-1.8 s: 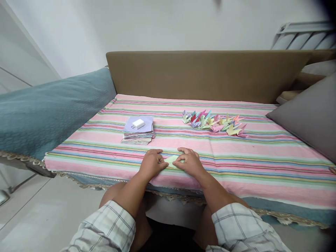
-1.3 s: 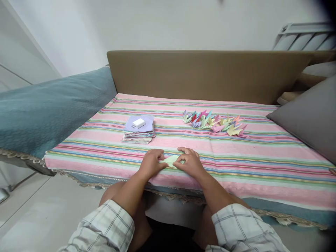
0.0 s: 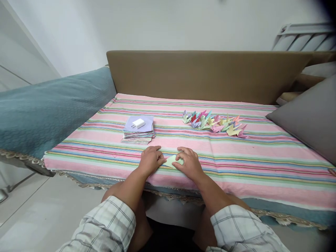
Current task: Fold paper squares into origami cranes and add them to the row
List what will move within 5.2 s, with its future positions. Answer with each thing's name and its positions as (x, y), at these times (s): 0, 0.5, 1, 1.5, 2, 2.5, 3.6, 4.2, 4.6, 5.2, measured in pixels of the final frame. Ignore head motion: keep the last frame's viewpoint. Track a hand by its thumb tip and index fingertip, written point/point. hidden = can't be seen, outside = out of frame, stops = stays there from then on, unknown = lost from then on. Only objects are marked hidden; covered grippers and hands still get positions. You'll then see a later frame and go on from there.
pale green folded origami paper: (171, 161) (174, 161) (176, 161) (177, 161) (177, 161) (179, 161) (179, 161) (178, 161) stops
left hand: (165, 160)/(162, 161) (166, 167)/(174, 156) (170, 179)/(177, 166) (170, 179)/(176, 165) (171, 179)/(177, 162) (171, 179)/(178, 163) (178, 180)/(184, 165) (181, 181)/(185, 164) stops
right hand: (174, 163)/(175, 161) (173, 163)/(172, 159) (181, 161)/(180, 160) (182, 167)/(180, 162) (181, 163)/(181, 164) (188, 163)/(186, 160) (190, 164)/(187, 163) (190, 165)/(190, 166) (188, 163)/(191, 165) (188, 162)/(189, 161)

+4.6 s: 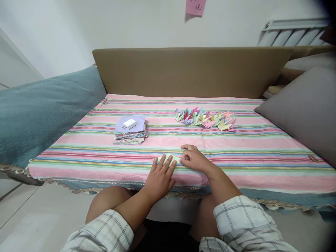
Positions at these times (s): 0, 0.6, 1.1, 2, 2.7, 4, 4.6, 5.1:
left hand: (176, 180)/(177, 162) (176, 180)/(177, 163) (176, 179)/(177, 162) (176, 179)/(177, 163) (176, 179)/(177, 162) (163, 180)/(168, 165) (163, 180)/(168, 165) (158, 179)/(161, 164)
right hand: (182, 161)/(184, 163) (182, 160)/(182, 159) (186, 161)/(182, 160) (185, 161)/(182, 160) (188, 167)/(178, 162) (172, 180)/(168, 165) stops

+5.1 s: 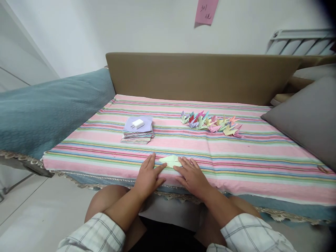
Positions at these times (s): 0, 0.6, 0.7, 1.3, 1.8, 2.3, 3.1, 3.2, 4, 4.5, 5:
left hand: (163, 178)/(166, 164) (164, 161)/(163, 157) (165, 160)/(164, 159) (165, 158)/(163, 159) (166, 158)/(163, 161) (167, 155)/(162, 160) (163, 162)/(163, 158) (163, 162)/(162, 159) (164, 160)/(162, 160) (166, 169)/(173, 157) (167, 177)/(174, 164)
right hand: (176, 177)/(173, 167) (176, 173)/(174, 166) (176, 170)/(175, 166) (174, 165)/(171, 160) (174, 165)/(171, 159) (174, 166)/(170, 161) (175, 165)/(170, 160) (175, 165)/(171, 160) (173, 167)/(168, 162) (173, 167)/(168, 162) (181, 164)/(180, 161)

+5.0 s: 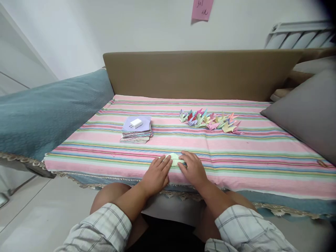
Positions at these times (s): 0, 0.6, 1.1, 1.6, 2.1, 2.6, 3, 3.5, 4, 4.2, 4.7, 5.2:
right hand: (180, 162)/(178, 159) (182, 165)/(179, 162) (186, 167)/(186, 162) (173, 168)/(169, 157) (183, 157)/(179, 152) (179, 155)/(182, 159) (181, 156)/(183, 159) (183, 161)/(177, 154) (190, 161)/(185, 156) (187, 161)/(183, 158) (187, 156)/(184, 157) (176, 152)/(179, 151)

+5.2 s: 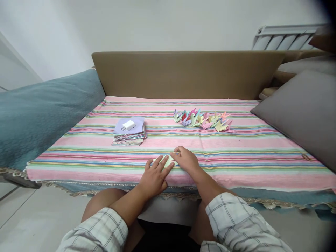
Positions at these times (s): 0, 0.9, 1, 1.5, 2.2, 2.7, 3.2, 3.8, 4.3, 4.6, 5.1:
right hand: (171, 153)/(174, 152) (173, 156)/(174, 152) (174, 157)/(174, 152) (175, 157)/(175, 152) (186, 152)/(183, 148) (166, 180)/(167, 159) (169, 180)/(169, 161) (167, 183)/(165, 166) (169, 183)/(166, 165) (178, 179)/(173, 165) (174, 174)/(174, 158)

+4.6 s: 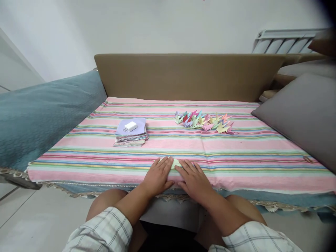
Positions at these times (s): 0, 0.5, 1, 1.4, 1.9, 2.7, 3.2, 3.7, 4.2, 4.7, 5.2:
pale green folded origami paper: (175, 164) (174, 163) (169, 164) (167, 162) (167, 162) (173, 161) stops
left hand: (173, 182)/(175, 161) (173, 182)/(175, 162) (171, 179)/(167, 153) (164, 179)/(156, 153) (174, 189)/(174, 168) (168, 171)/(173, 166) (171, 169)/(171, 165) (170, 166)/(169, 167) (169, 163)/(166, 166) (168, 163)/(165, 166) (165, 163)/(165, 162)
right hand: (180, 181)/(175, 167) (176, 175)/(176, 160) (168, 182)/(170, 161) (169, 185)/(167, 166) (176, 173)/(173, 163) (180, 163)/(175, 163) (175, 167)/(175, 164) (174, 164)/(175, 166) (175, 162)/(176, 165) (174, 162)/(177, 164) (177, 162)/(176, 161)

